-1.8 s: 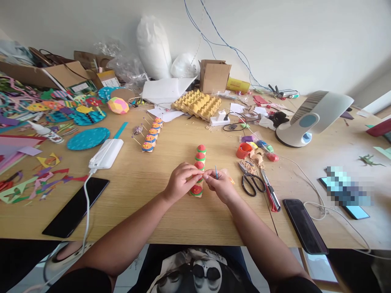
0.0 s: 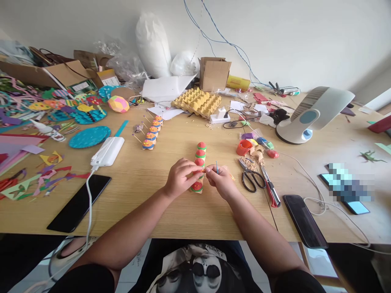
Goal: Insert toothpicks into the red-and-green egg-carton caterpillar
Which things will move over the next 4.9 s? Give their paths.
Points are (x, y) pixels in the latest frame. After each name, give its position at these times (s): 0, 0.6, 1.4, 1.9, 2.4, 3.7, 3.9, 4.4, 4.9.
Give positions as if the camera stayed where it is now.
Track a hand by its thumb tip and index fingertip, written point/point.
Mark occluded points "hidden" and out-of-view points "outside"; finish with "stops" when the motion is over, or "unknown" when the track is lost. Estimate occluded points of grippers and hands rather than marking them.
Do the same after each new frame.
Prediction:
left hand: (202, 172)/(203, 169) (202, 172)/(205, 170) (201, 171)/(202, 170) (200, 170)/(199, 174) (200, 170)/(199, 172) (200, 170)/(198, 177) (200, 170)/(198, 176) (201, 171)/(202, 169) (200, 170)/(201, 170)
right hand: (206, 167)/(206, 173) (204, 170)/(205, 174) (203, 170)/(204, 173) (203, 169)/(201, 177) (203, 168)/(201, 178) (203, 169)/(203, 180) (204, 168)/(203, 181) (205, 168)/(203, 176) (205, 168)/(204, 175)

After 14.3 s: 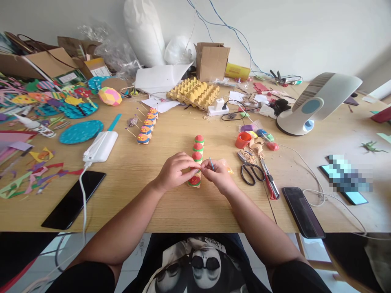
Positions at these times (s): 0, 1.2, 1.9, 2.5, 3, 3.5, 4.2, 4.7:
thin blue stick tool: (211, 164) (212, 164) (216, 161) (213, 153) (208, 154) (208, 155) (209, 156) hidden
left hand: (198, 169)/(201, 168) (198, 168)/(198, 168) (193, 159)/(192, 160) stops
right hand: (199, 167)/(201, 170) (198, 167)/(201, 169) (204, 163)/(206, 165) (208, 152)/(209, 156) (203, 153)/(203, 157) stops

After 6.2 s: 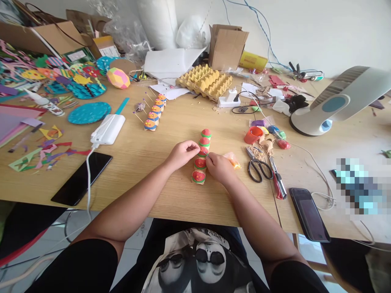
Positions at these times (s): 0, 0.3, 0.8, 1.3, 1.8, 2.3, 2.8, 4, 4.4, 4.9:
left hand: (200, 150)/(199, 151) (201, 150)/(200, 151) (202, 150)/(201, 151) (203, 150)/(201, 151) (202, 150)/(201, 151) (202, 150)/(201, 151) (205, 151)/(200, 151) (205, 150)/(203, 151) (206, 151)/(205, 152) (210, 162)/(210, 157)
right hand: (207, 157)/(208, 164) (208, 157)/(208, 164) (208, 157)/(207, 165) (208, 157)/(208, 165) (208, 157)/(207, 165) (208, 158)/(210, 165) (211, 146)/(214, 153) (216, 149)/(218, 154) (214, 150)/(220, 157) (208, 152)/(214, 162)

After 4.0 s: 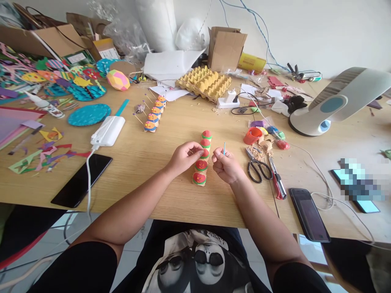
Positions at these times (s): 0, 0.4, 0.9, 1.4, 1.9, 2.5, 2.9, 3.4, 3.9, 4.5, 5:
thin blue stick tool: (224, 149) (222, 150) (218, 154) (217, 157) (218, 156) (219, 155) (219, 154) (218, 154) (218, 156) (221, 153) (222, 152)
left hand: (205, 151)/(203, 152) (205, 152)/(205, 153) (210, 163)/(210, 158) (209, 161)/(209, 160) (208, 159)/(207, 161) (208, 158)/(209, 157) (206, 158)/(211, 156) (208, 160)/(210, 155) (206, 158)/(209, 157) (206, 160)/(210, 154) (206, 159)/(210, 152)
right hand: (216, 150)/(217, 155) (213, 152)/(220, 158) (208, 153)/(214, 163) (205, 156)/(215, 166) (206, 155)/(213, 164) (207, 153)/(213, 164) (207, 156)/(211, 160) (210, 152)/(214, 164) (206, 155)/(209, 162) (211, 151)/(211, 160) (212, 150)/(211, 161)

